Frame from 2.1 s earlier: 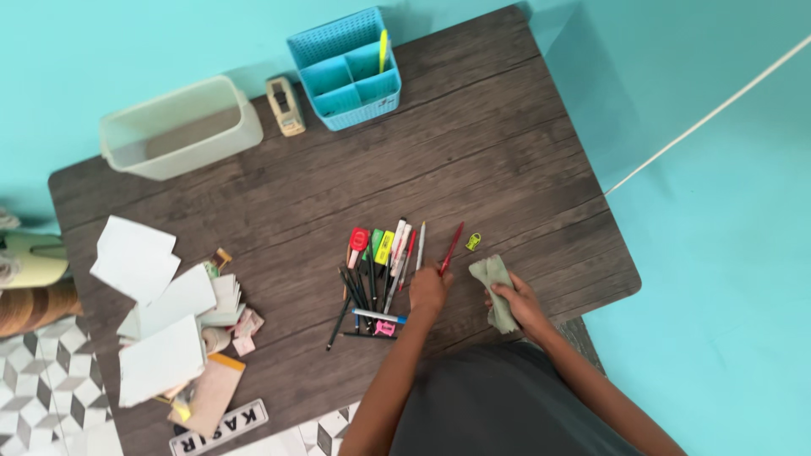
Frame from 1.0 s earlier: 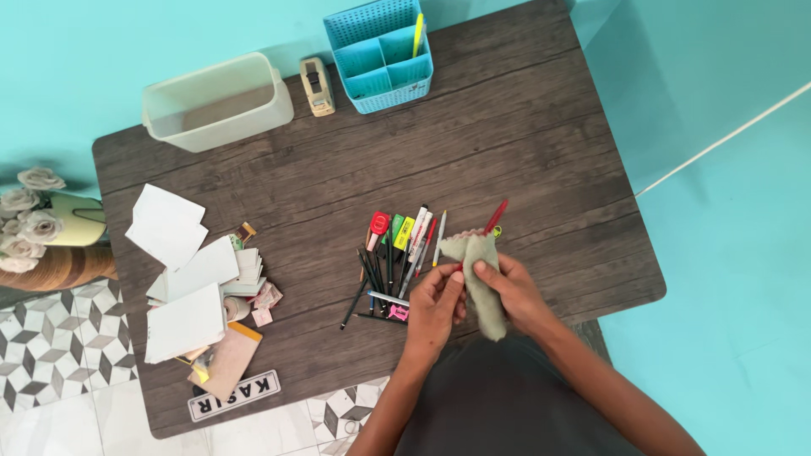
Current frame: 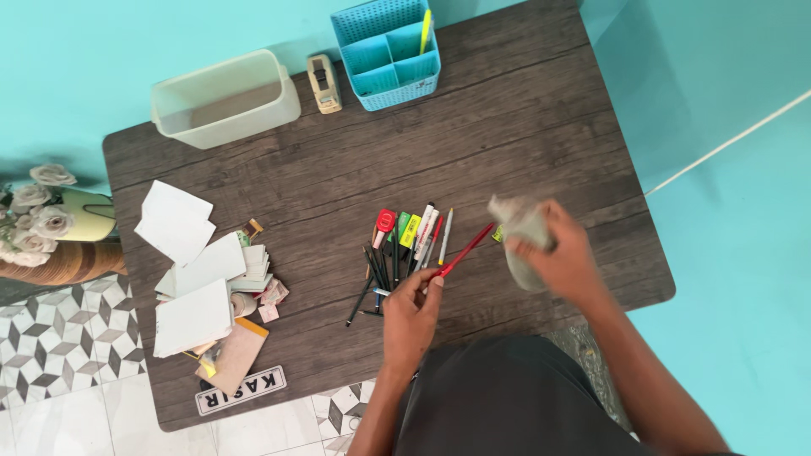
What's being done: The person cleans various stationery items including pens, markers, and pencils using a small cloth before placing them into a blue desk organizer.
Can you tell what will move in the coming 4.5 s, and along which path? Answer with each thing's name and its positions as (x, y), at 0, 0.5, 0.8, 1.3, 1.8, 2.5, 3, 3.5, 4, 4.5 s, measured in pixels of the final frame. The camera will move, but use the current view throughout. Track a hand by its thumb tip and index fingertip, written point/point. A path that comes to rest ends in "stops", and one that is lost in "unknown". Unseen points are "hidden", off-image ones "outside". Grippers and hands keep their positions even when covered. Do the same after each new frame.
small grey-green cloth: (522, 238) (489, 272) (494, 273) (509, 280) (502, 249) (521, 243) (516, 244) (477, 275) (488, 279) (507, 279)
red pencil with white end: (466, 250) (459, 278) (461, 269) (425, 273) (466, 273) (465, 280) (471, 285) (449, 278) (433, 252) (455, 182)
left hand: (442, 279)/(443, 273) (439, 284)/(440, 278) (451, 277)/(450, 261) (427, 266)/(434, 247) (465, 297)/(466, 278) (456, 294)/(470, 295) (465, 299)/(473, 295) (448, 282)/(457, 276) (433, 252)/(437, 246) (444, 191)/(445, 180)
right hand: (510, 243)/(513, 214) (504, 280)/(483, 254) (490, 288)/(482, 259) (500, 281)/(491, 257) (508, 270)/(493, 234) (517, 227)/(507, 233) (506, 231)/(497, 232) (473, 284)/(459, 258) (492, 290)/(481, 263) (468, 160)/(468, 153)

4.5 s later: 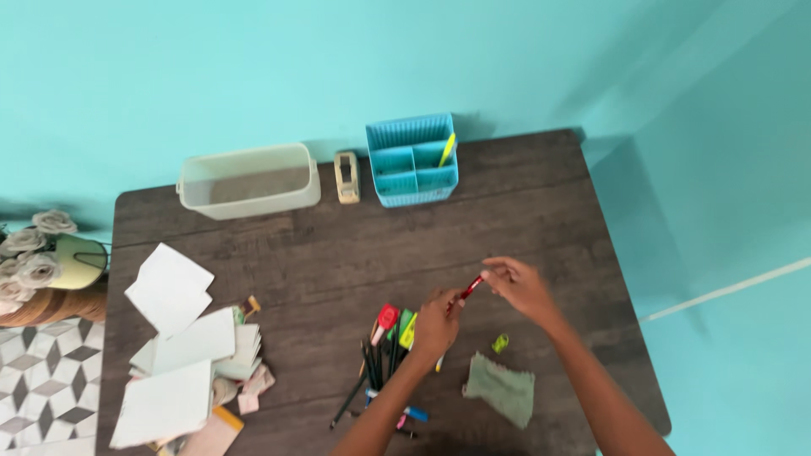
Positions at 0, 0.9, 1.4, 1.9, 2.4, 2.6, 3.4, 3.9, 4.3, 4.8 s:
small grey-green cloth: (501, 388) (501, 388) (501, 388) (489, 381) (481, 366) (479, 366) (465, 360) (464, 398) (496, 339) (490, 343)
red pencil with white end: (469, 290) (450, 141) stops
grey pen with yellow ends: (438, 362) (438, 362) (438, 362) (438, 362) (445, 326) (451, 337) (479, 352) (483, 357) (474, 376) (479, 373)
left hand: (460, 301)/(461, 289) (451, 171)/(443, 148) (449, 173)/(440, 148) (440, 335)/(433, 324) (433, 351)/(430, 348) (438, 358)/(429, 352) (452, 404)/(462, 394) (465, 406)/(474, 402) (459, 415)/(471, 415) (467, 416)/(471, 407)
right hand: (487, 275)/(486, 266) (455, 136)/(457, 131) (458, 150)/(461, 136) (497, 372)/(500, 350) (488, 403)/(491, 368) (492, 402)/(495, 371) (500, 399)/(473, 370) (488, 391)/(464, 383) (524, 344)/(502, 336) (514, 347)/(493, 338)

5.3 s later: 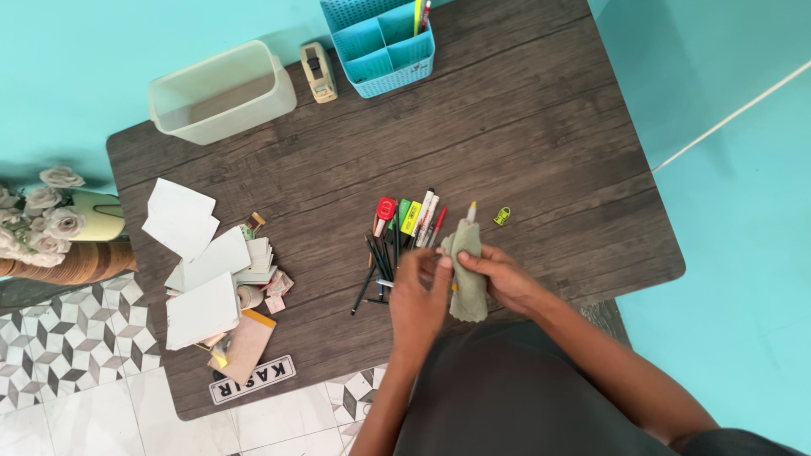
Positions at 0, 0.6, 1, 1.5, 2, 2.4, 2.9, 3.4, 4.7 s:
small grey-green cloth: (466, 270) (469, 306) (464, 264) (513, 221) (491, 251) (493, 258) (487, 277) stops
grey pen with yellow ends: (465, 233) (417, 244) (466, 221) (463, 250) (468, 263) (449, 263) (453, 217) (415, 19) (408, 22)
left hand: (446, 261)/(433, 250) (389, 218)/(396, 214) (446, 254)/(450, 256) (440, 268)/(455, 284) (453, 269)/(468, 288) (432, 281)/(448, 292) (431, 233)/(440, 247) (397, 83)/(389, 79) (411, 177)/(410, 175)
right hand: (464, 253)/(448, 254) (455, 297)/(446, 298) (462, 245)/(445, 244) (519, 200)/(500, 190) (488, 226)/(472, 231) (477, 258)/(486, 243) (474, 188)/(471, 192) (424, 7)/outside (479, 213)/(479, 198)

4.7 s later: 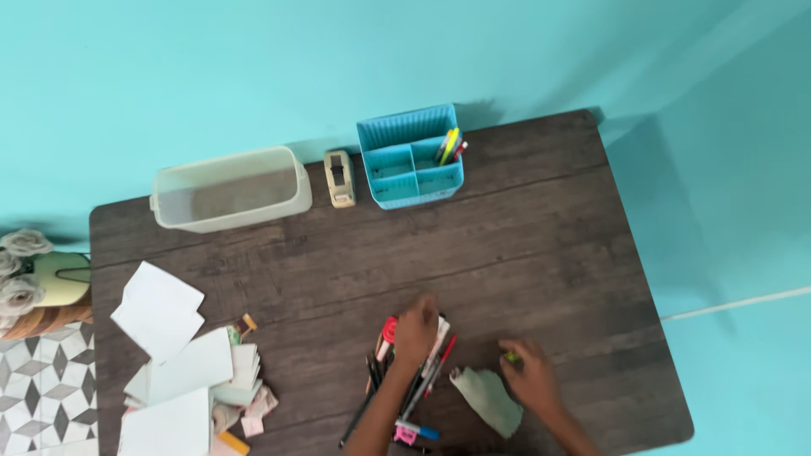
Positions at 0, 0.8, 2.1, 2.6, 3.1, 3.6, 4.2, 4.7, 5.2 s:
small grey-green cloth: (489, 400) (472, 380) (473, 410) (484, 408) outside outside outside outside outside
clear pen with red cap: (440, 364) (440, 364) (480, 379) (545, 406) (510, 426) outside outside outside (392, 429)
left hand: (434, 306)/(432, 301) (441, 404)/(433, 388) (460, 423)/(456, 417) (478, 409)/(467, 395) outside/(463, 455) outside/(413, 439) (392, 454)/(419, 430) outside/(381, 420) outside/(431, 445)
right hand: (503, 359)/(504, 342) (488, 432)/(484, 398) (478, 418)/(479, 406) (526, 427)/(516, 420) (510, 448)/(482, 436) outside outside outside outside

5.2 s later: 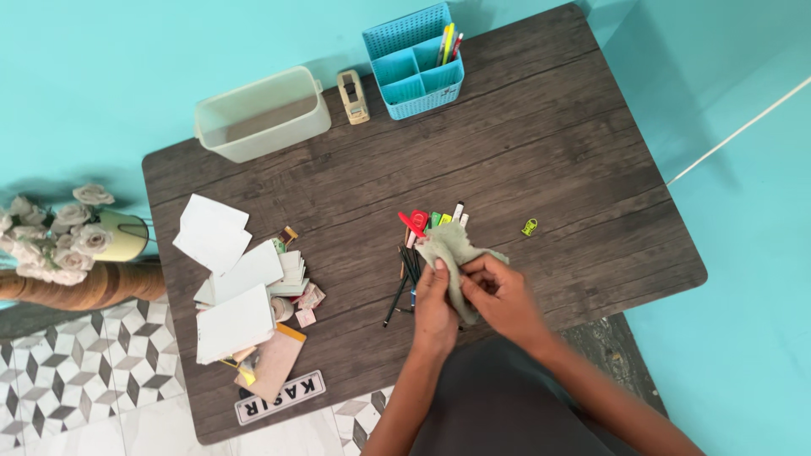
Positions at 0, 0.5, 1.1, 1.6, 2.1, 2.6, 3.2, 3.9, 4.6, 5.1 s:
small grey-green cloth: (454, 260) (473, 325) (433, 274) (442, 261) (485, 314) (456, 296) (461, 271) (479, 283) stops
clear pen with red cap: (419, 232) (517, 247) (446, 288) (463, 284) (499, 261) (511, 199) (495, 266) (489, 120) (441, 45) (445, 49)
left hand: (436, 258)/(454, 249) (465, 309)/(481, 309) (407, 264)/(424, 251) (422, 257)/(437, 240) (479, 296)/(497, 305) (438, 282)/(455, 275) (446, 252)/(458, 256) (452, 188)/(441, 180) (443, 60)/(434, 44) (446, 98)/(430, 80)
right hand: (460, 281)/(459, 274) (547, 213)/(537, 218) (456, 299)/(453, 292) (460, 289)/(462, 275) (489, 267)/(478, 259) (546, 226)/(546, 217) (522, 276)/(522, 269) (504, 109)/(510, 102) (446, 29)/(444, 26) (464, 51)/(464, 38)

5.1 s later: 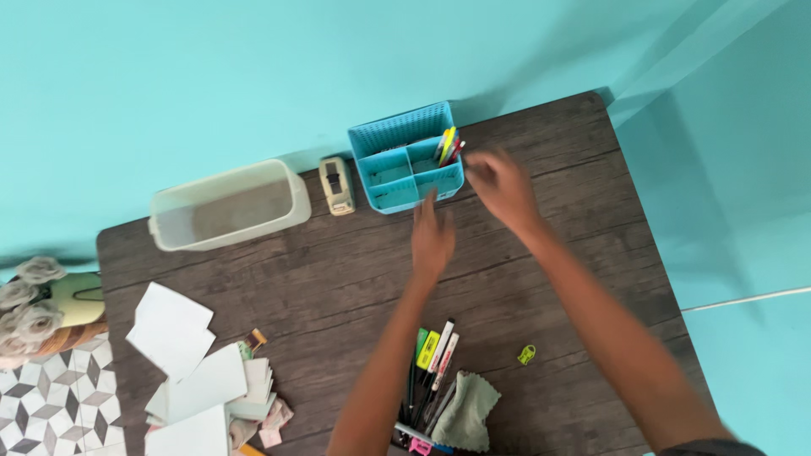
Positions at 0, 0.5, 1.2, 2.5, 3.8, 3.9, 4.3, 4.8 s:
small grey-green cloth: (466, 412) (466, 412) (465, 435) (407, 432) (435, 434) (462, 438) (416, 429) (448, 445)
translucent grey pen: (440, 405) (440, 405) (440, 405) (459, 404) outside (422, 430) outside hidden
left hand: (447, 217)/(431, 193) (430, 410)/(429, 394) (458, 455)/(439, 422) (387, 449)/(397, 429) (396, 454)/(422, 437) outside (377, 447)/(398, 426) outside/(447, 447)
right hand: (472, 178)/(473, 163) (501, 401)/(517, 384) outside/(471, 448) (454, 413)/(464, 414) outside outside outside outside

